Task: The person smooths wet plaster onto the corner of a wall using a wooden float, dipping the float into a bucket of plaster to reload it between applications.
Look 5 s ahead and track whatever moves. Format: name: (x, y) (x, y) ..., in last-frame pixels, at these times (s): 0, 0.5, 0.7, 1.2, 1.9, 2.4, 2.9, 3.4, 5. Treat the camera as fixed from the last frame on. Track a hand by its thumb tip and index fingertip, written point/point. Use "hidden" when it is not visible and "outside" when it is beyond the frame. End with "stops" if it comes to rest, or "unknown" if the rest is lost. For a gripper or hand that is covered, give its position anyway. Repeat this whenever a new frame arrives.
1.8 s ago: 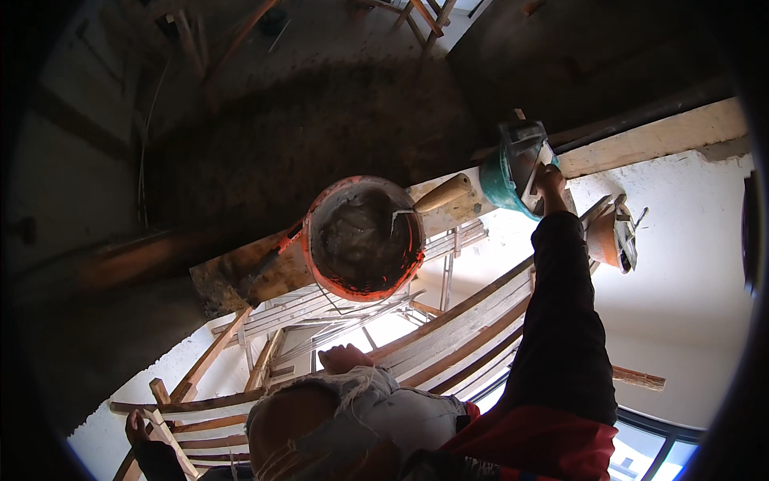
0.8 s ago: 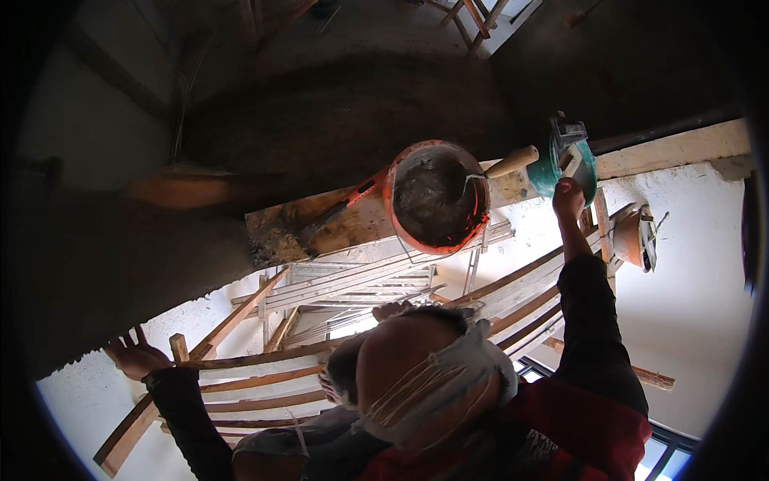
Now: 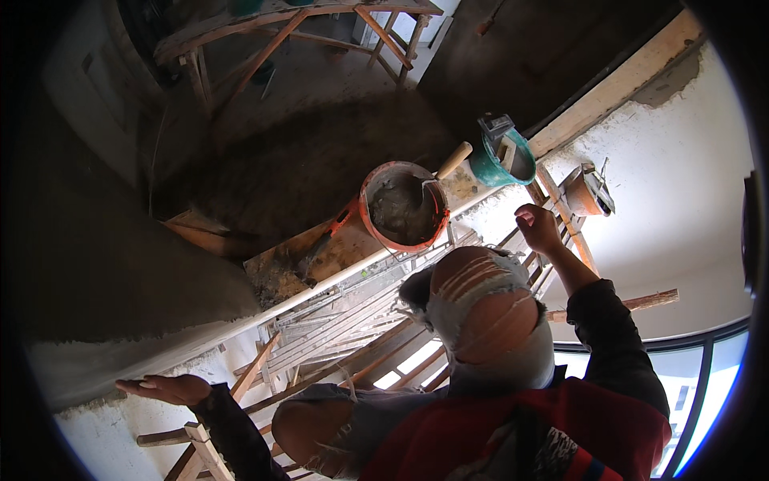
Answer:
wooden plastering float: (507, 153) (507, 153) (507, 155) (518, 164) (522, 163) (523, 155) (538, 154) (419, 139) (238, 334)
left hand: (145, 385)/(119, 379) (294, 396)/(284, 386) (297, 403)/(290, 396) (302, 420)/(291, 412) (304, 427)/(292, 417) (309, 424)/(298, 416) (318, 412)/(309, 407) (351, 274)/(345, 267) (241, 335)/(226, 347)
right hand: (519, 218)/(518, 215) (511, 167)/(516, 158) (504, 150)/(511, 147) (511, 160)/(510, 158) (529, 169)/(525, 164) (536, 165)/(528, 158) (545, 158)/(536, 156) (438, 143)/(426, 147) (385, 220)/(371, 228)

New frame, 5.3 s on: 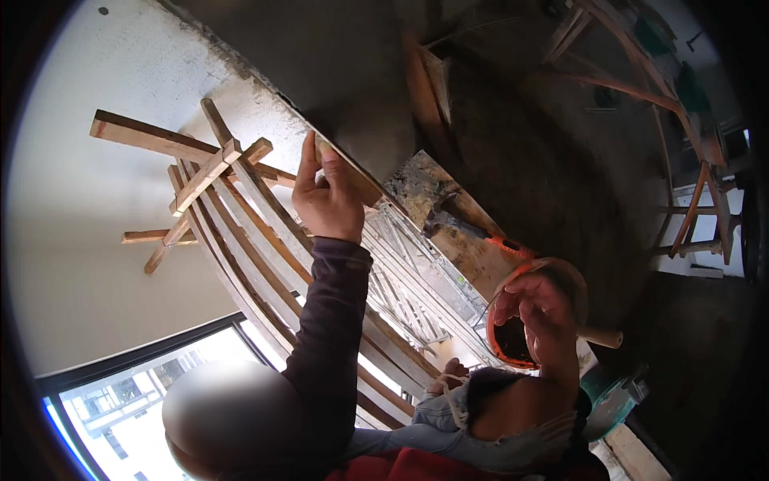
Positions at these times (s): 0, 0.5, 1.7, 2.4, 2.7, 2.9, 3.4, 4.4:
wooden plastering float: (339, 164) (267, 109) (364, 185) (362, 185) (337, 163) (311, 136) (351, 176) (286, 106)
left hand: (327, 146)/(309, 133) (260, 102)/(256, 96) (355, 175)/(350, 166) (351, 174)/(350, 166) (328, 149)/(322, 144) (309, 135)/(301, 127) (340, 164)/(338, 158) (280, 107)/(289, 101)
right hand: (520, 305)/(508, 291) (517, 306)/(508, 292) (512, 307)/(506, 294) (512, 312)/(507, 300) (523, 322)/(518, 310) (526, 323)/(522, 310) (532, 338)/(529, 323) (522, 329)/(519, 315)

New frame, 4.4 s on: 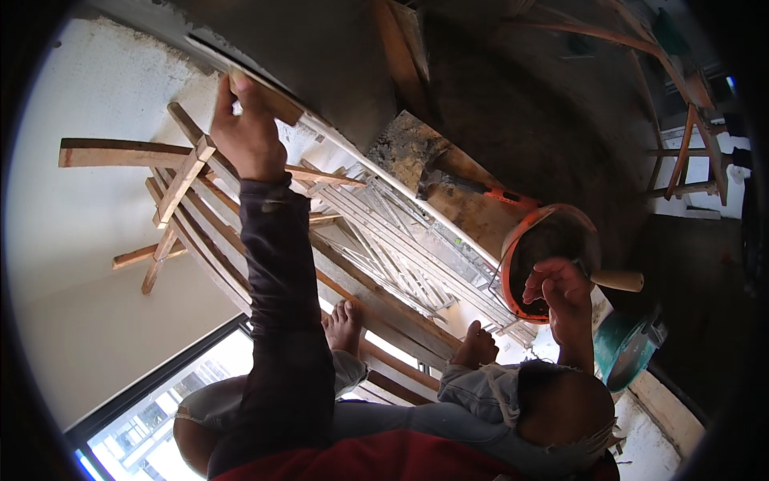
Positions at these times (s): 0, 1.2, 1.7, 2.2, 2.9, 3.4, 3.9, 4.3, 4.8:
wooden plastering float: (250, 82) (308, 99) (264, 117) (251, 98) (502, 266) (318, 117) (270, 107) (263, 43) (271, 63)
left hand: (244, 82)/(253, 77) (288, 106)/(276, 91) (264, 116)/(253, 111) (252, 100)/(239, 91) (397, 275)/(490, 275) (312, 135)/(301, 117) (275, 115)/(264, 107) (248, 70)/(224, 46) (254, 79)/(227, 57)
right hand: (543, 281)/(537, 267) (518, 270)/(511, 260) (528, 266)/(522, 257) (537, 269)/(531, 258) (588, 268)/(586, 255) (572, 276)/(568, 263) (571, 268)/(566, 258) (571, 266)/(567, 255) (573, 262)/(568, 250)

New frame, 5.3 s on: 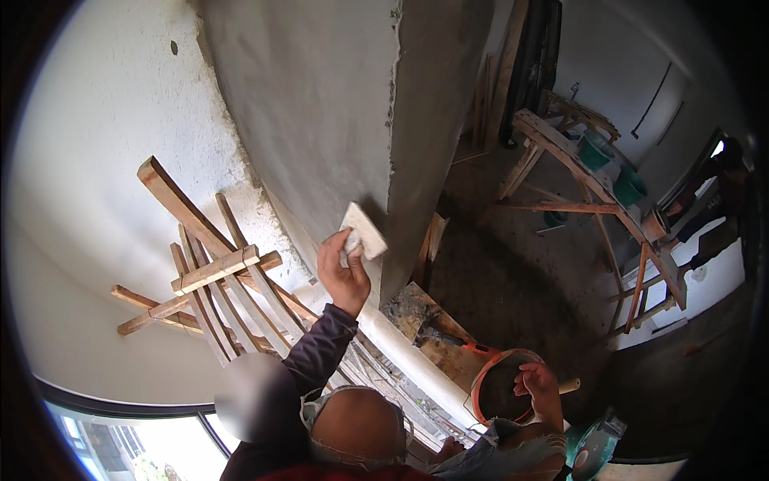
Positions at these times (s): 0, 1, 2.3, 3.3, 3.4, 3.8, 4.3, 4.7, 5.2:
wooden plastering float: (362, 233) (343, 149) (340, 114) (345, 2) (327, 88) (381, 50) (377, 46) (366, 246) (378, 299)
left hand: (355, 238)/(349, 226) (343, 171)/(332, 153) (327, 139)/(319, 115) (333, 32)/(322, 7) (322, 89)/(309, 67) (372, 69)/(367, 34) (366, 62)/(360, 32) (365, 255)/(362, 239) (377, 321)/(380, 300)

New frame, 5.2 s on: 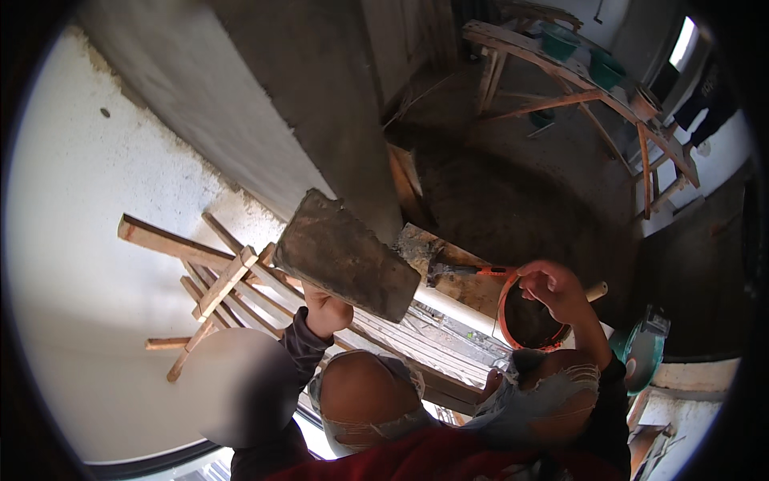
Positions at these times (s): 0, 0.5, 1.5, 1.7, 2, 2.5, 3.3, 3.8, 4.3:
wooden plastering float: (346, 256) (583, 223) (632, 359) (635, 363) (637, 374) (629, 381) (630, 374) (631, 363) (623, 364)
left hand: (353, 279)/(348, 257) (580, 213)/(589, 213) (484, 268)/(490, 261) (479, 267)/(489, 261) (482, 265)/(491, 261) (484, 268)/(494, 263) (484, 273)/(491, 268) (480, 274)/(483, 270) (480, 277)/(484, 273)
right hand: (529, 282)/(522, 276) (593, 283)/(583, 233) (629, 361)/(642, 346) (636, 362)/(644, 347) (639, 367)/(639, 363) (627, 387)/(629, 374) (634, 360)/(642, 352) (635, 347)/(637, 351) (620, 360)/(624, 365)

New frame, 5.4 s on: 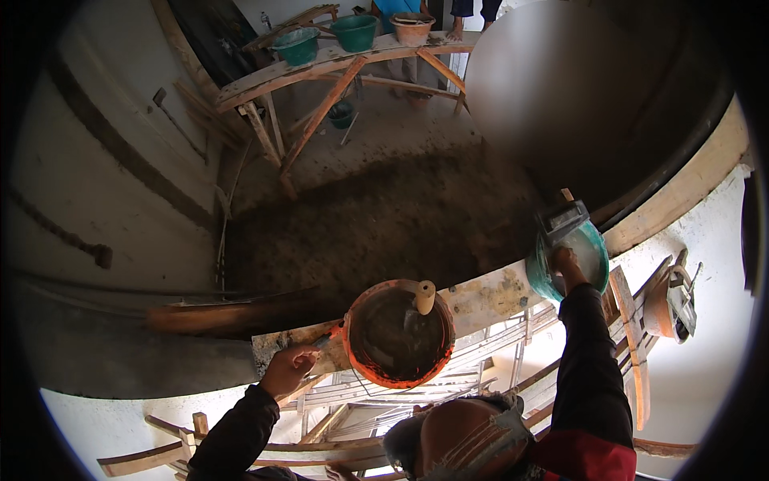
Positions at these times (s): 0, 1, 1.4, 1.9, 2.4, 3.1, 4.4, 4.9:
wooden plastering float: (558, 265) (570, 267) (563, 271) (572, 278) (576, 286) (576, 281) (586, 260) (583, 241)
left hand: (315, 360)/(317, 353) (386, 189)/(364, 149) (340, 367)/(341, 350) (281, 449)/(283, 443) (285, 448)/(292, 449) (291, 442)/(295, 441) (300, 453)/(303, 448) (335, 480)/(328, 470)
right hand: (555, 266)/(558, 258) (560, 257)/(564, 256) (559, 262)/(564, 254) (559, 263)/(571, 257) (568, 279)/(574, 265) (569, 269)/(580, 269) (600, 254)/(593, 249) (582, 266)/(570, 250)

